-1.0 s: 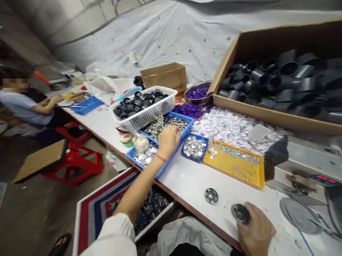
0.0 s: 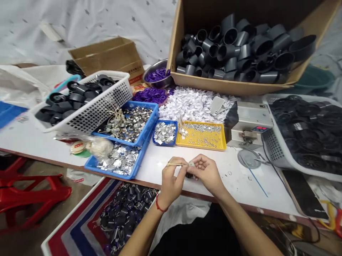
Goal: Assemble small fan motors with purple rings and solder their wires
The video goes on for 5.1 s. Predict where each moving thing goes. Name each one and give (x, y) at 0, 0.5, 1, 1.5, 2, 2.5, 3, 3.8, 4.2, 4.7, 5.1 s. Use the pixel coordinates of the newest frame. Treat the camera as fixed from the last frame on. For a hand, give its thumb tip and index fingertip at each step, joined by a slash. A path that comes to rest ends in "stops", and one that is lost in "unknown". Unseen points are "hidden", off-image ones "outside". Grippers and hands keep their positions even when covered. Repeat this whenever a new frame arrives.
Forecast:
dark round motor housing: (189, 174) (189, 174) (189, 174) (197, 172) (197, 172) (198, 176) (201, 184) (197, 173) (192, 170) (188, 170) (191, 164)
metal spring with string: (191, 165) (211, 180) (203, 212) (222, 170) (218, 169) (200, 172) hidden hidden hidden hidden hidden
metal spring with string: hidden hidden hidden hidden hidden hidden hidden hidden hidden (121, 121) (173, 135)
left hand: (187, 168)/(190, 168) (190, 180)/(188, 182) (194, 190)/(189, 191) (197, 176)/(196, 163) (196, 175)/(195, 163) (199, 180)/(196, 164) (205, 190)/(205, 169) (184, 175)/(185, 153) (126, 122)/(129, 124) (122, 120)/(122, 123) (166, 134)/(168, 137)
right hand: (184, 166)/(190, 164) (213, 179)/(210, 178) (206, 203)/(206, 197) (222, 167)/(223, 171) (219, 166)/(219, 170) (200, 175)/(199, 171) (200, 181)/(197, 175) (194, 174)/(193, 171) (191, 171)/(190, 165) (187, 169)/(184, 167) (167, 141)/(171, 131)

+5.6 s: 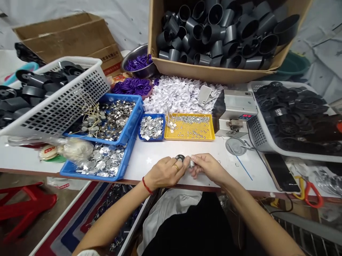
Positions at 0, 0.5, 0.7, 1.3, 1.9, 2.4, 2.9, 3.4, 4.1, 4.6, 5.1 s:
dark round motor housing: (204, 164) (204, 164) (204, 164) (201, 166) (196, 162) (196, 164) (197, 163) (200, 170) (200, 174) stops
metal spring with string: (191, 164) (205, 155) (204, 176) (243, 170) (225, 167) (222, 163) (202, 163) hidden hidden hidden hidden
left hand: (184, 165)/(189, 158) (192, 169)/(195, 166) (200, 174)/(202, 181) (210, 168)/(201, 155) (201, 168)/(194, 155) (199, 168)/(195, 159) (200, 166)/(195, 157) (202, 174)/(199, 160) (203, 181)/(202, 162) (210, 190)/(208, 165) (206, 185)/(202, 167)
right hand: (189, 156)/(187, 166) (206, 155)/(204, 150) (209, 177)/(207, 170) (239, 167)/(239, 161) (227, 164)/(224, 162) (222, 158)/(222, 163) (201, 164)/(203, 163) (198, 170)/(195, 165) (200, 174)/(195, 171) (203, 177)/(197, 174) (214, 193)/(211, 187)

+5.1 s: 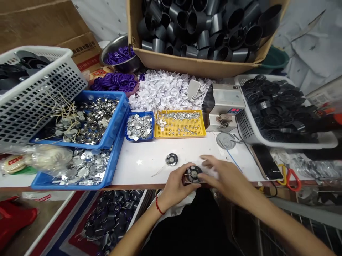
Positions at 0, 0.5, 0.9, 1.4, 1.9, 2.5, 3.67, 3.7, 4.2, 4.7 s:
dark round motor housing: (172, 160) (172, 160) (172, 160) (172, 160) (172, 160) (172, 160) (172, 160) (172, 160) (162, 152) (167, 153)
dark round motor housing: (193, 174) (180, 163) (184, 160) (183, 159) (184, 160) (184, 158) (188, 162) (189, 160) (193, 159) (193, 159)
orange electric screwdriver: hidden hidden (183, 94) (178, 98) (182, 99) (221, 125) (221, 125) (224, 118) (184, 104) (186, 111)
left hand: (198, 183)/(194, 165) (185, 169)/(179, 157) (187, 165)/(181, 154) (187, 165)/(182, 153) (187, 165)/(182, 153) (189, 164)/(182, 152) (194, 165)/(185, 154) (195, 165)/(186, 154) (171, 157)/(158, 148) (174, 158)/(165, 150)

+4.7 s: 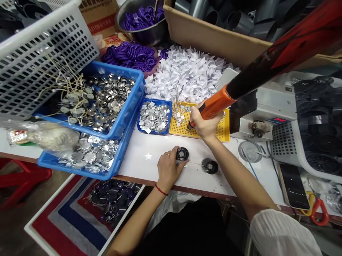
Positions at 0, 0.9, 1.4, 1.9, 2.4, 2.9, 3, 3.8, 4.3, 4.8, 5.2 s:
dark round motor housing: (182, 154) (182, 154) (184, 157) (185, 159) (193, 166) stops
orange electric screwdriver: (221, 111) (220, 139) outside hidden hidden hidden hidden hidden hidden hidden hidden
white plastic fan blade: hidden hidden hidden hidden hidden hidden hidden (183, 150) (178, 168) (176, 181) (179, 179)
white plastic fan blade: hidden hidden hidden hidden hidden hidden (200, 95) (197, 121) (213, 162) (214, 162) (210, 159)
left hand: (187, 158)/(178, 147) (184, 157)/(178, 148) (185, 158)/(183, 148) (185, 158)/(180, 151) (170, 108)/(164, 105) (162, 91)/(162, 97) (161, 90)/(163, 94) (190, 138)/(182, 143) (184, 171)/(183, 160) (180, 171)/(175, 170) (178, 173)/(176, 169)

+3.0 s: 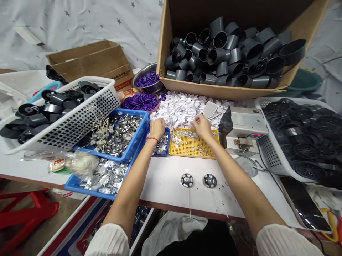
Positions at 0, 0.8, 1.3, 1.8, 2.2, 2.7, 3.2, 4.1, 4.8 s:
white plastic fan blade: hidden (180, 166) (178, 184) (177, 194) (178, 192) (182, 201) (187, 191) (194, 178) (194, 178)
white plastic fan blade: (193, 122) (193, 142) (213, 179) (212, 177) (209, 175) (209, 176) stops
left hand: (163, 121)/(165, 124) (184, 155)/(180, 160) (184, 187)/(182, 176) (179, 185)/(176, 185) (177, 186)/(176, 184) (182, 195)/(187, 187) (184, 193)/(180, 173) (196, 157)/(195, 142) (187, 91)/(186, 90)
right hand: (192, 125)/(193, 124) (195, 143)/(196, 143) (214, 182)/(211, 178) (214, 179)/(210, 176) (211, 178)/(209, 177) (209, 179)/(208, 178) (198, 191)/(194, 185) (206, 135)/(205, 128) (213, 80)/(213, 83)

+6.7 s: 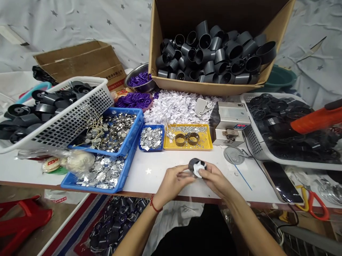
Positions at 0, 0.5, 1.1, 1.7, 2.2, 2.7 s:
dark round motor housing: (196, 167) (193, 168) (213, 159) (211, 150) (224, 156) (206, 164)
white plastic fan blade: (199, 169) (198, 168) hidden hidden (236, 155) (212, 164)
dark gray plastic tube: (181, 139) (181, 139) (181, 139) (194, 161) (181, 172) (186, 174)
left hand: (199, 181)/(197, 172) (191, 173)/(189, 176) (190, 149)/(180, 139) (195, 171)/(190, 152) (173, 179)/(182, 162) (177, 175)/(186, 159)
right hand: (196, 171)/(191, 164) (192, 168)/(193, 156) (212, 159)/(212, 154) (218, 149)/(210, 143) (219, 162)/(232, 140) (197, 174)/(204, 150)

